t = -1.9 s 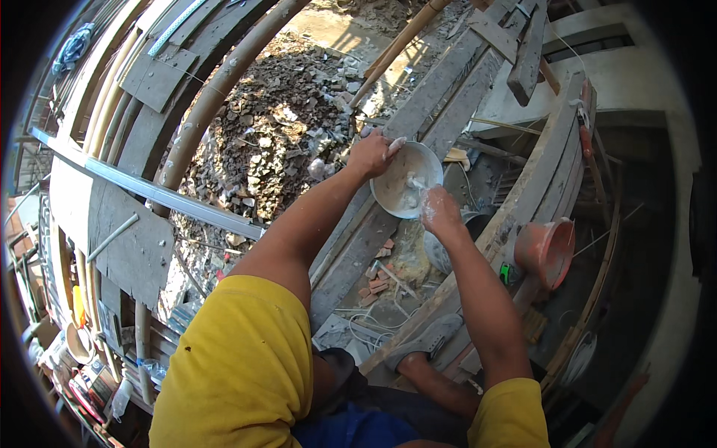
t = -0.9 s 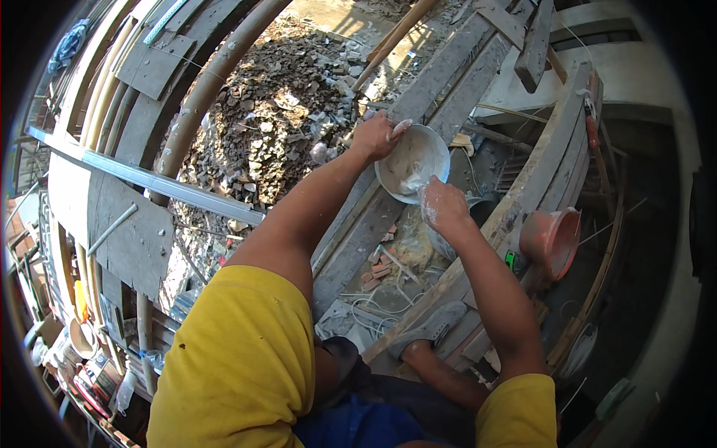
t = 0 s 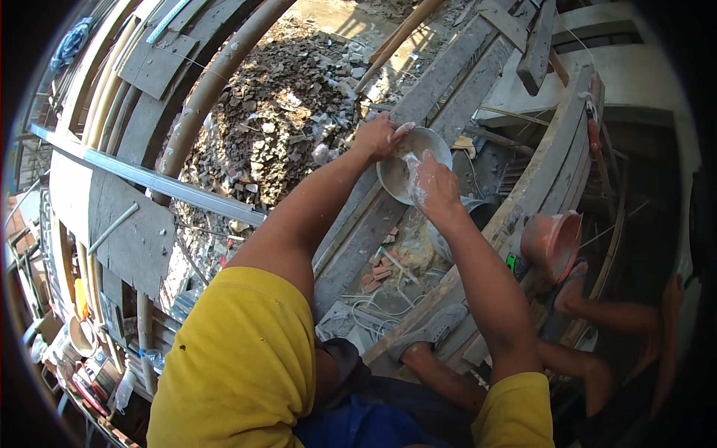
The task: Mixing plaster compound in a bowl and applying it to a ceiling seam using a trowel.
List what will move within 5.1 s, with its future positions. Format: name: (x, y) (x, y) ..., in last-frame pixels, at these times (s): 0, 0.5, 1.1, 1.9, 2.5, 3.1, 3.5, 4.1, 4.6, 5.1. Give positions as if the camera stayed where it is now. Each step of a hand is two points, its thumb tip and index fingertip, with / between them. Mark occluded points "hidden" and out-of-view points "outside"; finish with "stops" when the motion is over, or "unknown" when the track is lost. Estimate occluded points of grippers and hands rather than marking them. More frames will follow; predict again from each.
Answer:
wooden-handled mixing trowel: (412, 166) (414, 178) (408, 166) (418, 156) (415, 190) (423, 151) (421, 155) (396, 172) (416, 173) (423, 184)
right hand: (412, 174)/(419, 179) (424, 185)/(424, 182) (410, 178)/(413, 176) (427, 169)/(427, 167) (423, 201)/(427, 204) (427, 174)/(431, 169) (422, 168)/(423, 168) (409, 180)/(413, 179) (422, 181)/(428, 181) (439, 180)/(439, 178)

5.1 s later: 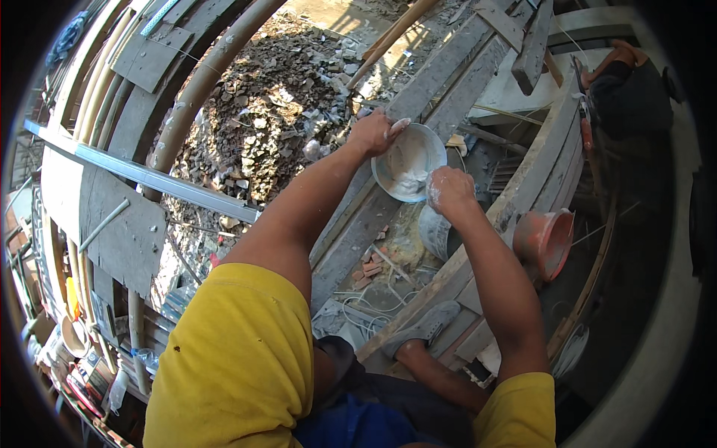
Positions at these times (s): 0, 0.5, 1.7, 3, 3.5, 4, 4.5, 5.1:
left hand: (402, 123)/(392, 125) (397, 121)/(384, 123) (294, 143)/(280, 140) (248, 359)/(243, 364) (177, 338)/(172, 348) (135, 312)/(130, 319) stops
right hand: (434, 176)/(434, 174) (416, 204)/(418, 201) (444, 180)/(431, 197) (452, 129)/(452, 112) (333, 132)/(332, 121) (313, 208)/(326, 199) (328, 208)/(338, 201) (329, 208)/(338, 201)

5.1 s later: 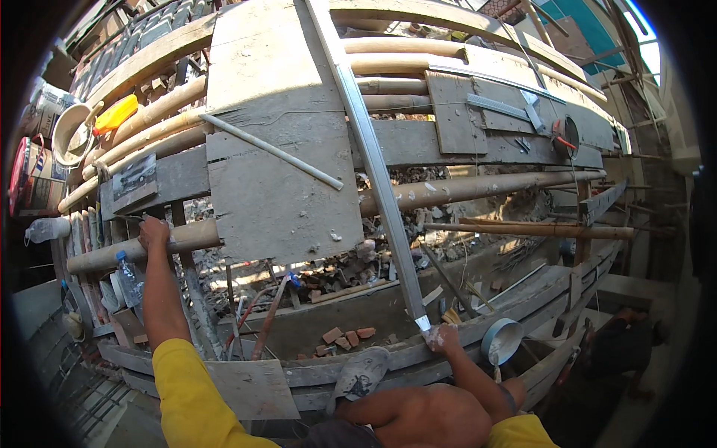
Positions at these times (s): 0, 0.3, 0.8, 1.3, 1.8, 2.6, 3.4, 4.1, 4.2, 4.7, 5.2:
wide plastering scraper: (134, 186) (134, 186) (133, 180) (131, 181) (117, 187) (500, 261) (575, 313) (518, 266) (510, 250) (497, 275) (508, 254)
small plastering scraper: (136, 174) (136, 174) (138, 170) (137, 171) (228, 217) (473, 308) (490, 308) (506, 308) (504, 300) (485, 298) (487, 305)
left hand: (161, 220)/(148, 216) (127, 217)/(126, 222) (147, 189)/(147, 179) (148, 188)/(148, 187) (95, 203)/(88, 204) (482, 304)/(485, 312) (580, 368)/(594, 341) (545, 310)/(544, 305) (532, 296)/(531, 296) (532, 311)/(527, 306) (535, 299)/(534, 300)
right hand: (428, 336)/(433, 334) (429, 337)/(434, 334) (430, 335)/(438, 334) (425, 336)/(432, 337) (420, 332)/(427, 332) (503, 323)/(495, 303) (551, 354)/(558, 350) (531, 343)/(547, 333) (527, 339)/(543, 329) (507, 315)/(509, 307) (515, 330)/(520, 324)

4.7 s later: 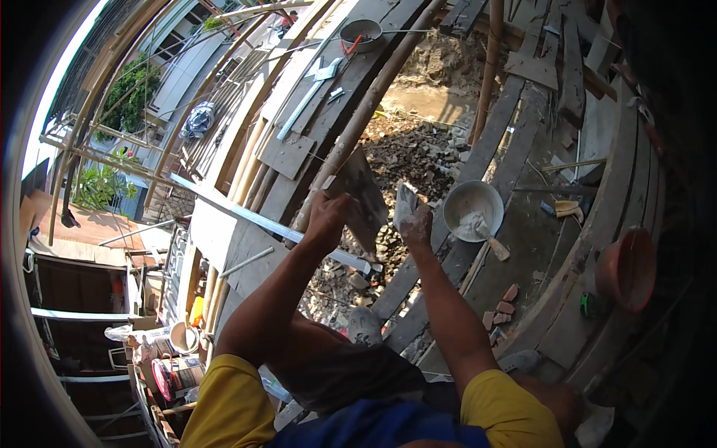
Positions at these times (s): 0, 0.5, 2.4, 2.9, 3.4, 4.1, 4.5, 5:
wide plastering scraper: (358, 195) (345, 179) (341, 187) (346, 185) (338, 176) (351, 190) (356, 181) (340, 173)
small plastering scraper: (404, 206) (379, 217) (363, 219) (391, 209) (350, 210) (372, 200) (336, 194) (334, 194)
left hand: (347, 199)/(345, 199) (335, 193)/(343, 191) (332, 205)/(339, 205) (326, 197)/(333, 198) (323, 195)/(326, 198) (335, 205)/(338, 206) (337, 205)/(345, 200) (331, 201)/(335, 193)
right hand: (403, 203)/(400, 196) (379, 215)/(378, 207) (367, 216)/(364, 203) (384, 216)/(384, 212) (361, 209)/(359, 191) (360, 196)/(359, 179) (344, 206)/(346, 179) (342, 213)/(341, 187)

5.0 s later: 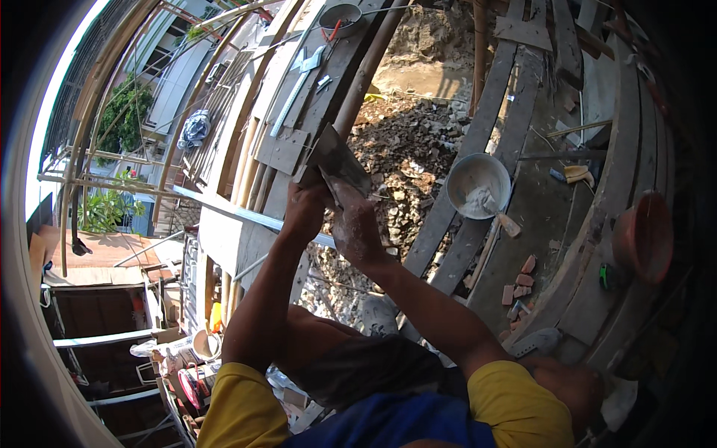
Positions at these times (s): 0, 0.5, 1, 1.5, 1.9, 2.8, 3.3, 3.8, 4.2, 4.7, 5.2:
wide plastering scraper: (335, 162) (325, 164) (321, 162) (321, 168) (322, 176) (304, 200) (399, 191) (556, 260) (580, 250) (601, 388) (599, 367)
small plastering scraper: (329, 186) (352, 186) (393, 177) (316, 207) (301, 219) (379, 173) (456, 185) (568, 234) (589, 279) (604, 336) (598, 346)
left hand: (329, 193)/(333, 184) (310, 188)/(313, 191) (303, 176)/(308, 177) (336, 200)/(345, 189) (322, 193)/(334, 184) (303, 183)/(305, 169) (412, 179)/(404, 175) (559, 228)/(565, 240) (587, 270)/(582, 276) (601, 338)/(600, 329) (591, 339)/(593, 327)
right hand: (341, 205)/(336, 177) (355, 205)/(346, 180) (394, 178)/(395, 170) (329, 214)/(317, 192) (325, 220)/(309, 192) (384, 165)/(383, 167) (452, 198)/(459, 180) (554, 281)/(569, 267) (574, 308)/(581, 302) (591, 395)/(599, 392) (592, 371)/(605, 362)

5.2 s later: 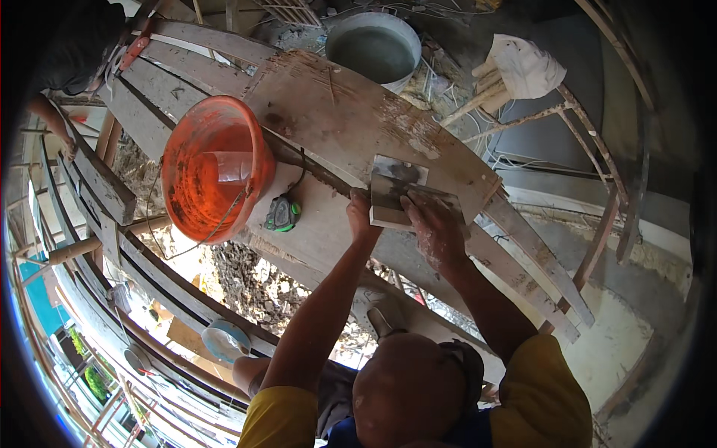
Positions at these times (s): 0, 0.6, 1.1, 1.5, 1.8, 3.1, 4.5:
wide plastering scraper: (414, 206) (415, 178) (404, 200) (420, 178) (456, 184) (402, 166) (407, 178)
small plastering scraper: (399, 172) (385, 193) (397, 171) (388, 186) (390, 179) (367, 188) hidden
left hand: (383, 196)/(368, 191) (389, 194)/(383, 189) (379, 195)/(374, 190) (389, 186)/(384, 190) (382, 182)/(373, 184) (372, 196)/(356, 187) (368, 196)/(356, 191)
right hand: (418, 220)/(408, 196) (403, 194)/(400, 168) (400, 209)/(397, 184) (425, 185)/(418, 160) (468, 200)/(465, 173) (390, 188)/(386, 162) (400, 195)/(394, 171)

